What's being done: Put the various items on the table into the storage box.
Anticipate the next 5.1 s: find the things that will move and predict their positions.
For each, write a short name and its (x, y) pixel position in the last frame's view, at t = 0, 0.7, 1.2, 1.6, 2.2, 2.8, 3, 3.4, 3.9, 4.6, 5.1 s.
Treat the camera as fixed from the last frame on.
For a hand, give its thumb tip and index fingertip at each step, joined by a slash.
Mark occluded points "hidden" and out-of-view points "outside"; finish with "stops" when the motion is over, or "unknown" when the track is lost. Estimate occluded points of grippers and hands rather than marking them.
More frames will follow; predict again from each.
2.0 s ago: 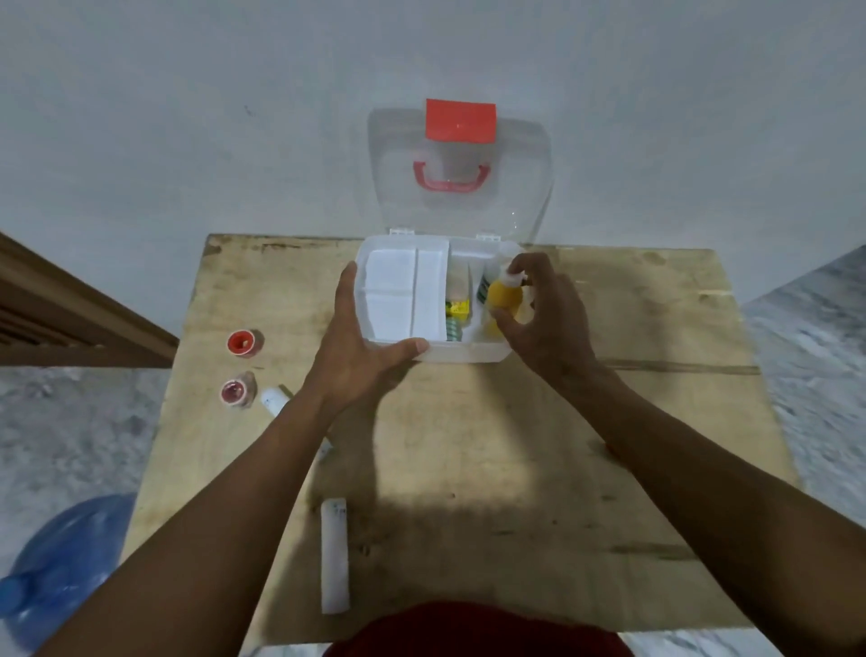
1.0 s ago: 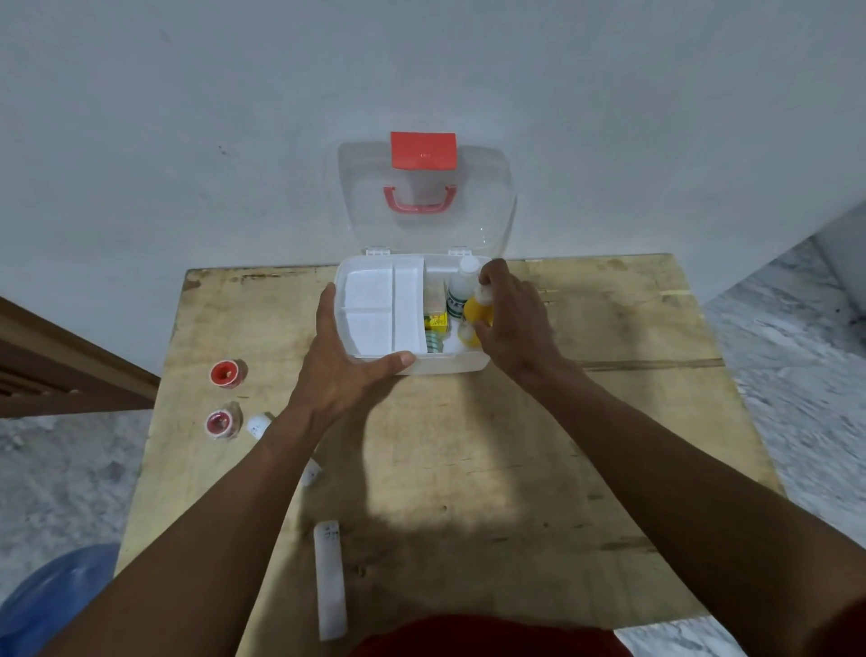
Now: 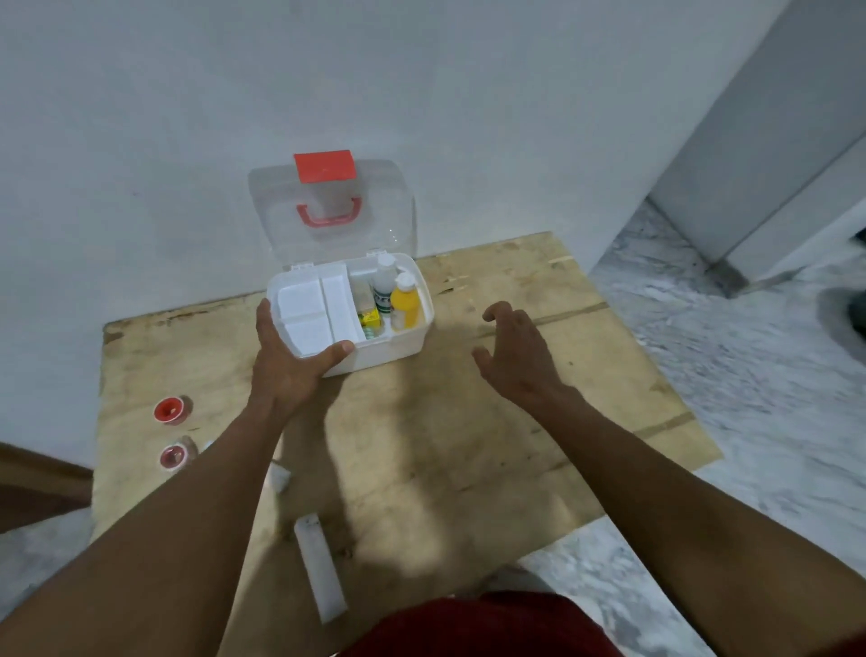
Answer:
small bottle with red cap: hidden (532, 389) (431, 293) (388, 299) (386, 312) (384, 323) stops
left hand: (352, 345)/(277, 297) (353, 343)/(281, 298) (351, 342)/(275, 294) (349, 338)/(276, 292) (348, 337)/(269, 293) (347, 341)/(278, 292) (348, 340)/(279, 292) (348, 339)/(282, 290) (352, 337)/(290, 291) (353, 337)/(281, 294) (363, 370)/(278, 354)
right hand: (476, 350)/(486, 317) (530, 379)/(539, 388) (430, 304)/(423, 274) (379, 302)/(385, 282) (381, 302)/(387, 302) (383, 304)/(390, 309) (381, 303)/(388, 309) (411, 311)/(418, 288) (401, 342)/(387, 258) (391, 335)/(392, 261) (395, 335)/(399, 260)

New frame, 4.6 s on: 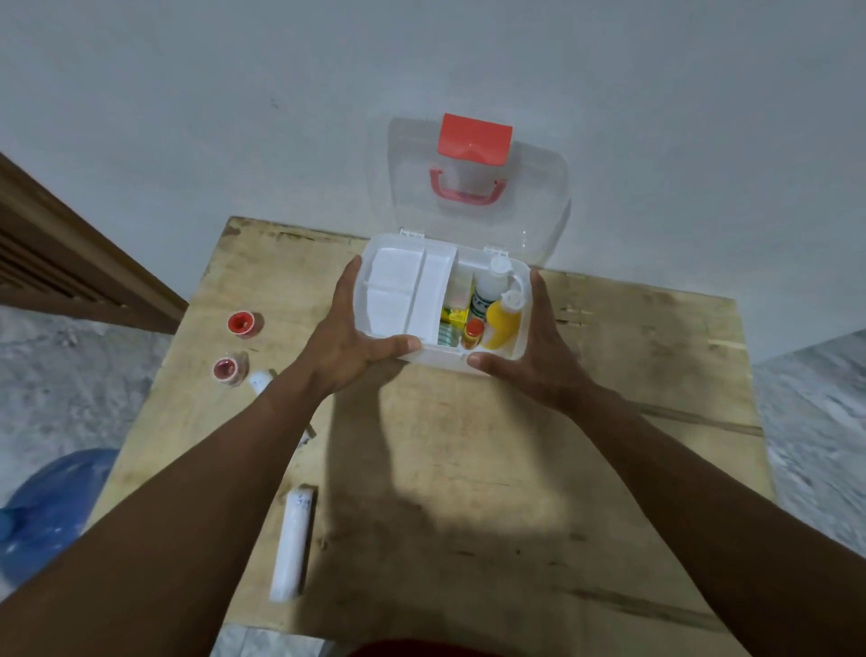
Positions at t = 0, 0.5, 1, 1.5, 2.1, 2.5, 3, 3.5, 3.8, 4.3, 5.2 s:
white bandage roll: (291, 543) (295, 534) (299, 525) (277, 488) (257, 384) (302, 383) (388, 325) (469, 291) (482, 305) (491, 321) (497, 321)
white bandage roll: (268, 389) (268, 389) (268, 389) (268, 389) (271, 377) (318, 372) (401, 319) (487, 315) (494, 331) (510, 341) (515, 340)
left hand: (421, 342)/(374, 260) (413, 385)/(338, 327) (330, 537)/(273, 518) (289, 507)/(286, 504) (305, 378)/(243, 392) (328, 389)/(312, 390) (421, 339)/(419, 283) (497, 307)/(502, 277) (497, 330)/(505, 305) (512, 337)/(512, 322) (494, 322)/(511, 298)
right hand: (466, 353)/(507, 270) (467, 358)/(516, 271) (473, 359)/(518, 270) (474, 362)/(517, 268) (472, 365)/(503, 272) (469, 362)/(510, 269) (473, 365)/(514, 262) (470, 359)/(506, 265) (470, 359)/(512, 265) (476, 362)/(527, 263) (479, 355)/(530, 264)

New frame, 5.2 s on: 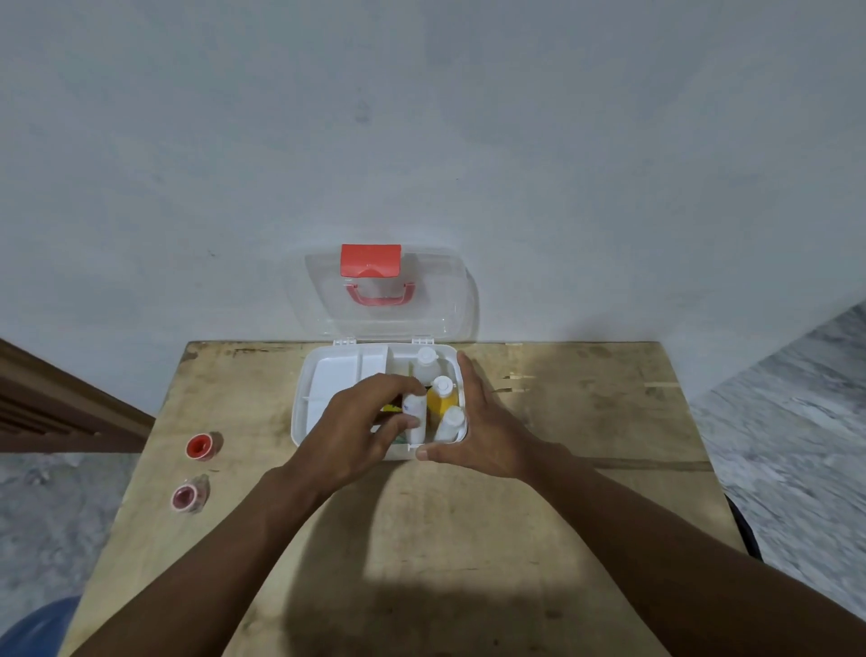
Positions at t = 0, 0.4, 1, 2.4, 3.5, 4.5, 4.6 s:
white bandage roll: (114, 650) (114, 650) (114, 650) (114, 650) (304, 432) (357, 404) (358, 404)
left hand: (413, 418)/(423, 394) (414, 428)/(420, 407) (402, 429)/(421, 419) (150, 650)/(149, 588) (300, 453)/(287, 401) (370, 416)/(364, 361) (368, 416)/(362, 361)
right hand: (409, 450)/(449, 350) (410, 457)/(451, 352) (408, 455)/(448, 351) (404, 459)/(440, 353) (405, 457)/(435, 353) stops

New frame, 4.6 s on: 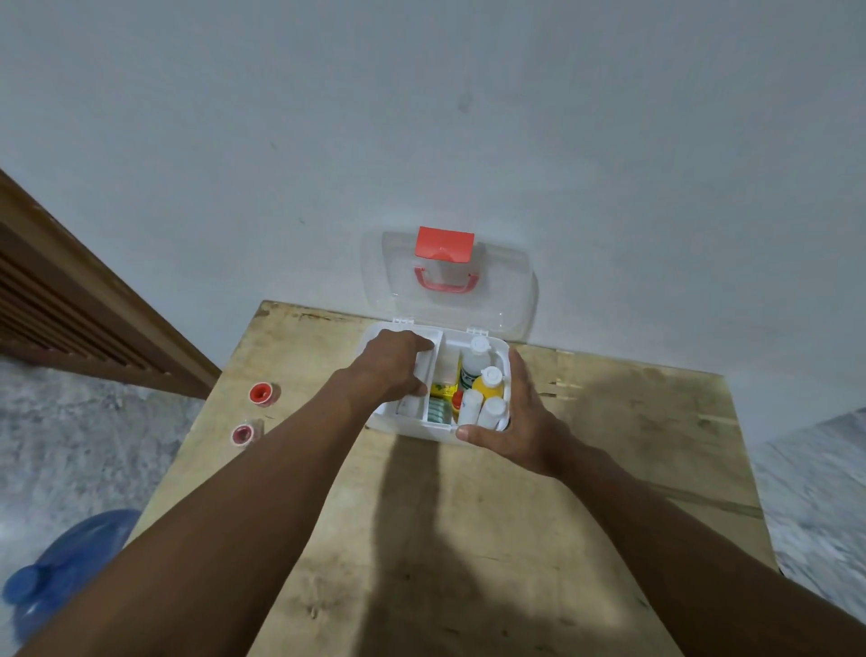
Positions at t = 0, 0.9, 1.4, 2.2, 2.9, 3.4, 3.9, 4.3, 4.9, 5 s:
small round jar with bright red top: (261, 393) (261, 393) (265, 391) (310, 380) (385, 334) (397, 341) (387, 335) stops
small round jar with dull red top: (242, 435) (240, 437) hidden hidden hidden hidden hidden hidden (363, 385) (363, 385)
left hand: (427, 391)/(428, 339) (245, 453)/(226, 431) (284, 393)/(255, 383) (325, 383)/(300, 350) (385, 343)/(388, 319) (396, 344)/(392, 303) (413, 376)/(399, 330) (421, 391)/(391, 325) (409, 417)/(382, 351) (409, 412)/(380, 347)
right hand: (456, 431)/(495, 343) (452, 434)/(475, 355) (465, 428)/(491, 349) (458, 427)/(482, 338) (447, 424)/(485, 334) (447, 424)/(485, 337) (445, 423)/(487, 338) (446, 423)/(490, 338) (444, 425)/(483, 340) (444, 425)/(482, 340)

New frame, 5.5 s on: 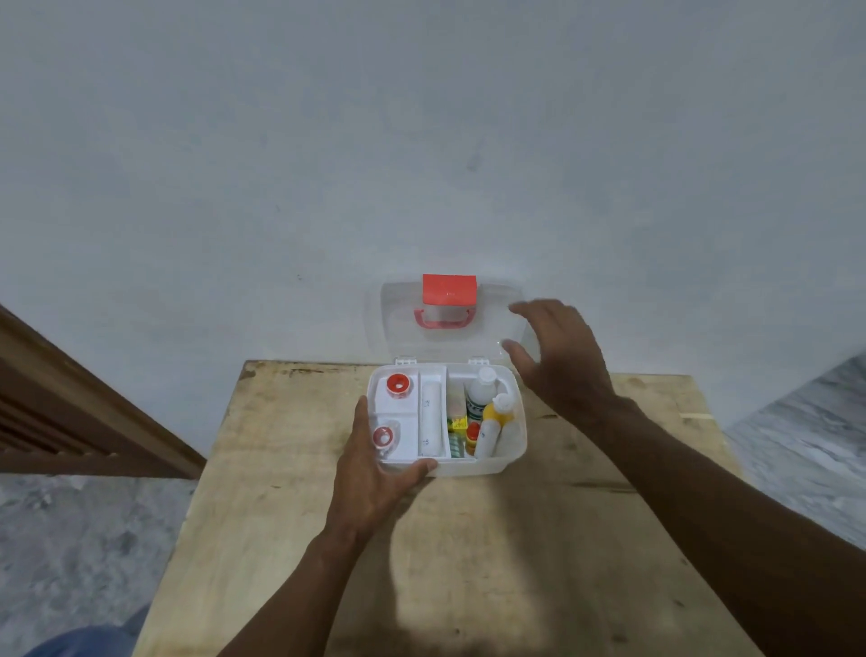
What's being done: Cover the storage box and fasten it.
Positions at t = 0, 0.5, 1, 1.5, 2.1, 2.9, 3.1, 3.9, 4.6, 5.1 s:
clear storage box with red handle: (447, 416) (444, 416) (437, 419) (443, 421) (443, 422) (445, 425) (444, 423) (444, 423) (444, 413) (440, 386)
left hand: (439, 457)/(395, 394) (439, 454)/(395, 396) (433, 459)/(384, 403) (437, 462)/(378, 415) (428, 466)/(375, 402) (444, 483)/(385, 401) (443, 470)/(387, 397) (429, 461)/(370, 401) (433, 455)/(380, 394) (431, 427)/(384, 371)
right hand: (507, 348)/(515, 311) (460, 289)/(468, 286) (478, 424)/(479, 425) (464, 491)/(466, 463) (466, 485)/(467, 458) (454, 477)/(492, 410) (457, 464)/(493, 406) (454, 459)/(494, 412) (454, 455)/(515, 395) (454, 416)/(499, 377)

